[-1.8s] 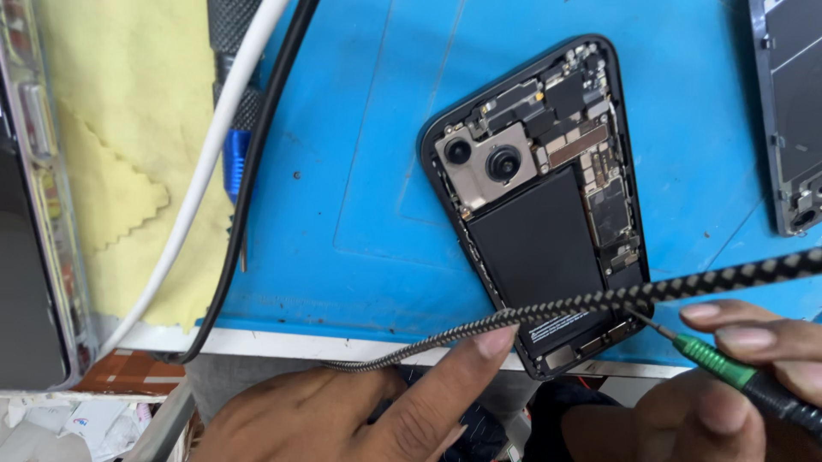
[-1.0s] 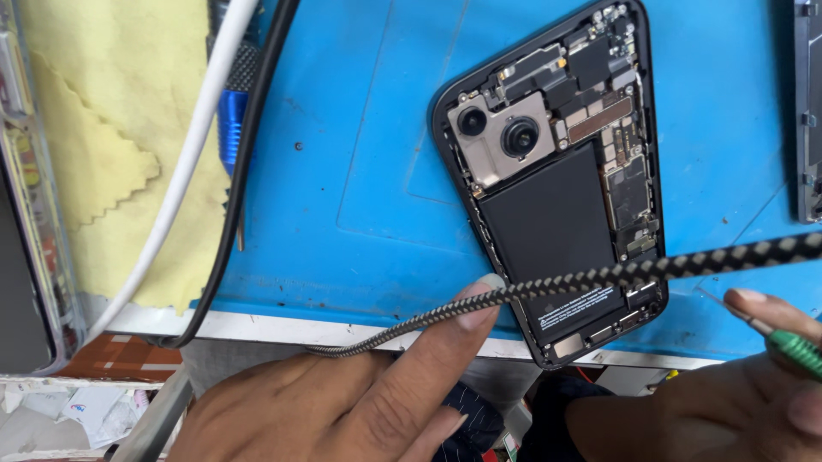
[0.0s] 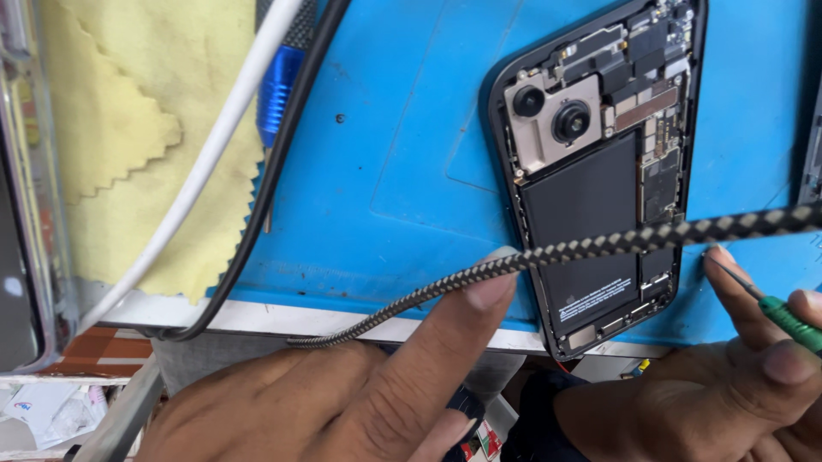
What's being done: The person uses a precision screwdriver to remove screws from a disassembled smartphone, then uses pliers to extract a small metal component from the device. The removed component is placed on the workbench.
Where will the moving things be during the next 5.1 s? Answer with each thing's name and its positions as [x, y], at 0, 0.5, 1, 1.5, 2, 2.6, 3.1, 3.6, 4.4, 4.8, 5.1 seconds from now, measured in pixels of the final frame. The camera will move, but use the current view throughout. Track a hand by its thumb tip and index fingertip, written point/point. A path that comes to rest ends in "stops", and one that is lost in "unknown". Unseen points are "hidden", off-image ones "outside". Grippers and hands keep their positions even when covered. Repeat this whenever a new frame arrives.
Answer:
green and black precision screwdriver: [794, 325] [817, 321] [787, 336] [784, 339] [772, 329] [783, 336] [795, 329] [807, 315] outside outside outside
left hand: [464, 430]/[483, 284] [446, 437]/[458, 281] [455, 435]/[465, 265] [456, 437]/[467, 273] [453, 437]/[462, 270] [451, 434]/[462, 270] [449, 440]/[461, 281] [444, 438]/[471, 281] outside/[487, 301] outside/[490, 307] outside/[479, 320]
right hand: [787, 368]/[759, 300] [812, 378]/[775, 299] [809, 376]/[782, 307] [795, 371]/[775, 311] [796, 364]/[777, 308] [793, 353]/[779, 303] [782, 346]/[779, 299] [799, 352]/[799, 310] [800, 365]/[817, 329] [809, 362]/outside [811, 362]/outside

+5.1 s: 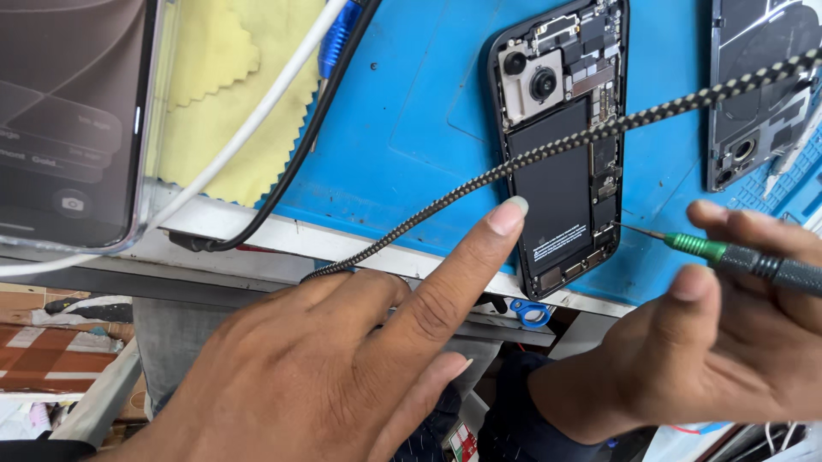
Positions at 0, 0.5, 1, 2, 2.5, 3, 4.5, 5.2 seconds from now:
green and black precision screwdriver: [742, 259] [742, 268] [749, 274] [733, 322] [737, 333] outside [418, 402] [448, 393]
left hand: [448, 379]/[481, 221] [449, 375]/[471, 234] [449, 374]/[469, 233] [441, 380]/[460, 247] [449, 389]/[469, 229] outside [448, 461]/[456, 405] [469, 439]/[475, 377]
right hand: [723, 280]/[748, 259] [726, 271]/[751, 255] [735, 272]/[773, 260] [695, 290]/[749, 293] [679, 293]/outside [606, 455]/outside [655, 371]/[637, 373] outside

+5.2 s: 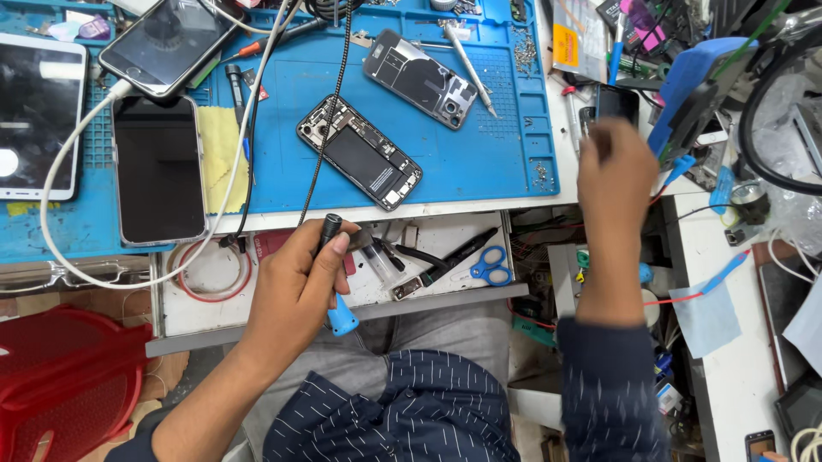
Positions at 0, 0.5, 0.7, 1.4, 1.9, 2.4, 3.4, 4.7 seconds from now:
green and black precision screwdriver: [330, 231] [353, 243] [359, 243] [381, 242] [301, 271] [303, 273] [312, 283] [305, 267]
silver screwdriver with red cap: [573, 119] [592, 85] [628, 104] [507, 148] [507, 170] [499, 176] [491, 166] [522, 157]
left hand: [342, 239]/[354, 235] [357, 255]/[357, 244] [361, 258]/[355, 237] [372, 249]/[370, 212] [399, 241]/[404, 191] [391, 242]/[403, 192] [404, 238]/[420, 183] [400, 245]/[404, 193]
right hand: [588, 142]/[593, 132] [598, 95]/[615, 65] [634, 86]/[665, 39] [481, 162]/[525, 124] [476, 177]/[536, 141] [470, 178]/[477, 152] [471, 163]/[503, 133] [483, 155]/[576, 137]

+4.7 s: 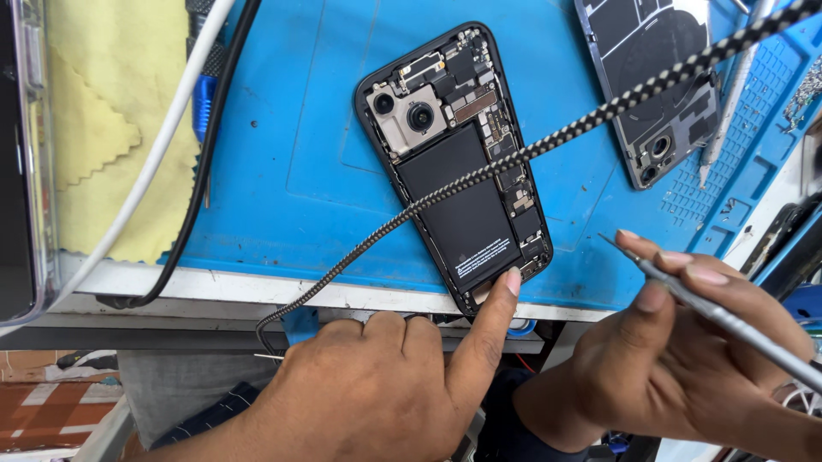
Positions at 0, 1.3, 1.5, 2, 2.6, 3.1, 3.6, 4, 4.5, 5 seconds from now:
green and black precision screwdriver: [272, 357] [270, 355] [270, 355] [270, 354] [269, 352] [271, 349] [283, 345] [283, 351] [290, 359] [293, 365]
silver screwdriver with red cap: [726, 321] [614, 263] [601, 265] [607, 259] [591, 283] [586, 262] [584, 252] [561, 292] [557, 300] [627, 305]
left hand: [452, 368]/[496, 278] [456, 386]/[493, 286] [459, 387]/[490, 286] [449, 378]/[491, 286] [451, 392]/[490, 284] [427, 375]/[488, 289] [425, 379]/[489, 289] [448, 360]/[490, 284] [459, 355]/[491, 285] [455, 356]/[500, 282]
right hand: [664, 278]/outside [553, 263]/[569, 239] [539, 261]/[554, 236] [548, 267]/[560, 246] [540, 263]/[562, 228] [532, 240]/[550, 232] [544, 236]/[565, 222] [530, 232]/[565, 224] [533, 243]/[557, 226] [572, 276]/[588, 242]

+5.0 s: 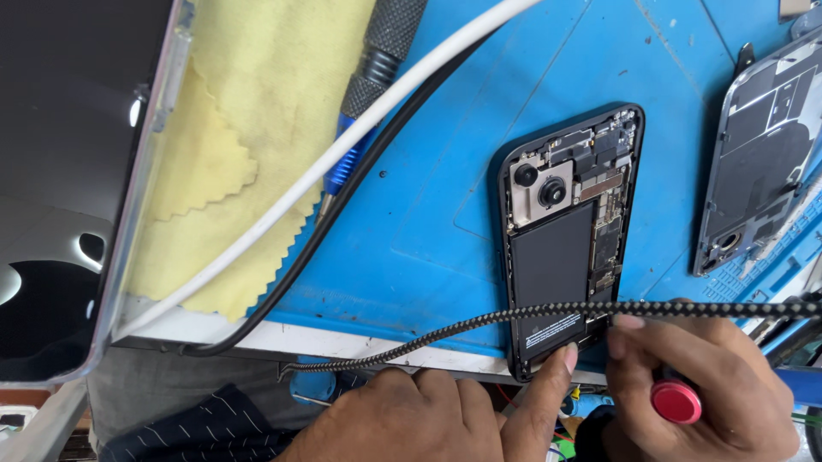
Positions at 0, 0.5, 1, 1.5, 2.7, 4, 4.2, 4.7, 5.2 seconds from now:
silver screwdriver with red cap: [670, 394] [655, 371] [643, 343] [653, 330] [652, 314] outside outside outside outside
left hand: [486, 414]/[548, 348] [494, 418]/[547, 351] [506, 424]/[544, 349] [508, 424]/[547, 348] [495, 421]/[549, 345] unknown
right hand: [611, 347]/[639, 320] [616, 333]/[623, 304] [630, 336]/[618, 310] [626, 335]/[619, 318] [621, 325]/[621, 315] outside outside outside outside

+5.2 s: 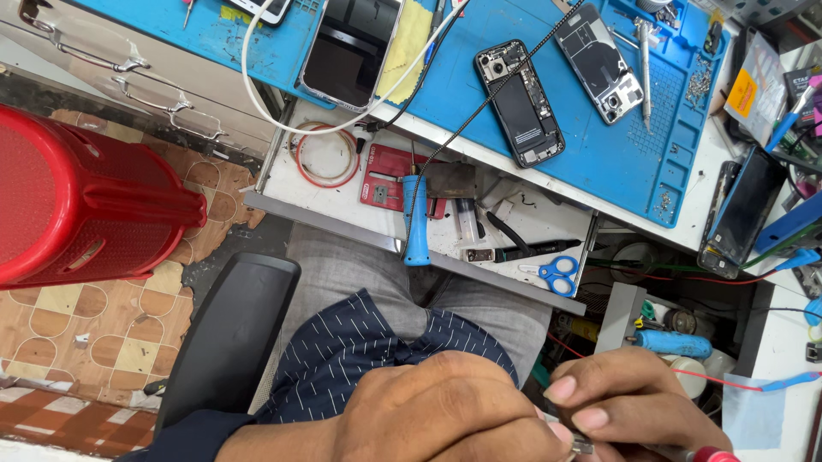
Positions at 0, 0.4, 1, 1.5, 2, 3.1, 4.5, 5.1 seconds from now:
silver screwdriver with red cap: [687, 456] [686, 451] [645, 422] hidden hidden hidden hidden hidden
small metal phone component: [578, 444] [575, 446] [560, 436] [550, 434] [564, 447] [560, 440] [559, 419] [534, 380]
left hand: [550, 443]/[562, 425] [563, 447]/[545, 424] [538, 443]/[524, 419] [533, 438]/[505, 425] [522, 454]/[520, 437] [522, 447]/[519, 430] [517, 427]/[523, 401] [531, 390]/[506, 384]
right hand: [592, 432]/[582, 411] [585, 442]/[573, 422] [572, 433]/[574, 419] [570, 448]/[581, 403] [584, 455]/[576, 413] [589, 448]/[581, 410] [579, 412]/[570, 385] [540, 380]/[556, 369]

